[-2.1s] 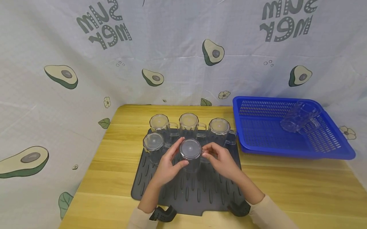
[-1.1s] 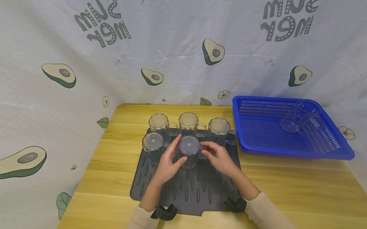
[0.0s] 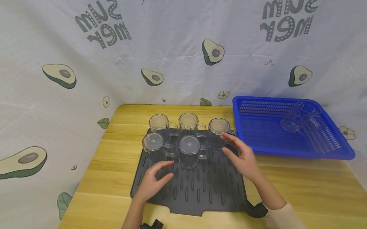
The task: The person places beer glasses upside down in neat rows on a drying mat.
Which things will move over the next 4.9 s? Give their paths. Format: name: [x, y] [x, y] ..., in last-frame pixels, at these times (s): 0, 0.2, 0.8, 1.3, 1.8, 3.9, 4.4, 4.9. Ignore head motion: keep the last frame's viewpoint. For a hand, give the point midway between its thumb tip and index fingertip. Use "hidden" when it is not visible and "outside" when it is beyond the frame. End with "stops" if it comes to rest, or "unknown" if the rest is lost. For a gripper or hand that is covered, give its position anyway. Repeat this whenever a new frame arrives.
left hand: [179, 169] [173, 173] [163, 174] unknown
right hand: [231, 142] [241, 139] [259, 134] [277, 126] [308, 119] unknown

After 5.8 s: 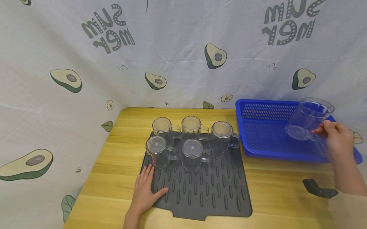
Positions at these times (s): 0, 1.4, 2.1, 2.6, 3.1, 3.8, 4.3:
clear beer mug with handle: [308, 119] [270, 122] [251, 130] [236, 137] [226, 141] stops
right hand: [332, 122] [301, 131] [281, 138] [267, 144] [257, 148] stops

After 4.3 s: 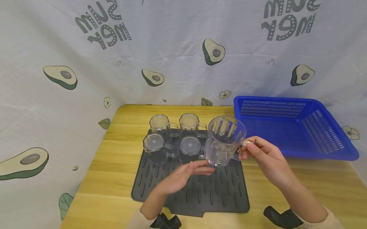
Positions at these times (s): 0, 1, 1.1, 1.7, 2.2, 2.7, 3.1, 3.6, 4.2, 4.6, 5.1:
clear beer mug with handle: [224, 141] [219, 155] [217, 157] [209, 166] [208, 173] [209, 175] [213, 174] [220, 173] [224, 165] [225, 164] [222, 161]
left hand: [209, 162] [205, 149] [205, 147] [205, 144] [212, 151] [212, 151] [216, 155] [225, 161] [232, 162] stops
right hand: [254, 149] [247, 171] [245, 174] [239, 185] [237, 189] [240, 191] [245, 163] [245, 165] [249, 167] [249, 165] [245, 163]

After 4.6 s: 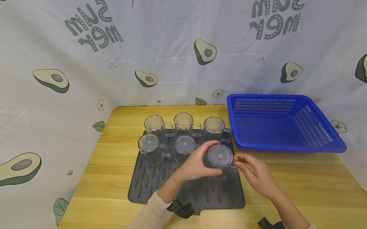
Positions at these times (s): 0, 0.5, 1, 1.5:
right hand: [242, 161] [239, 160] [238, 158] [239, 154]

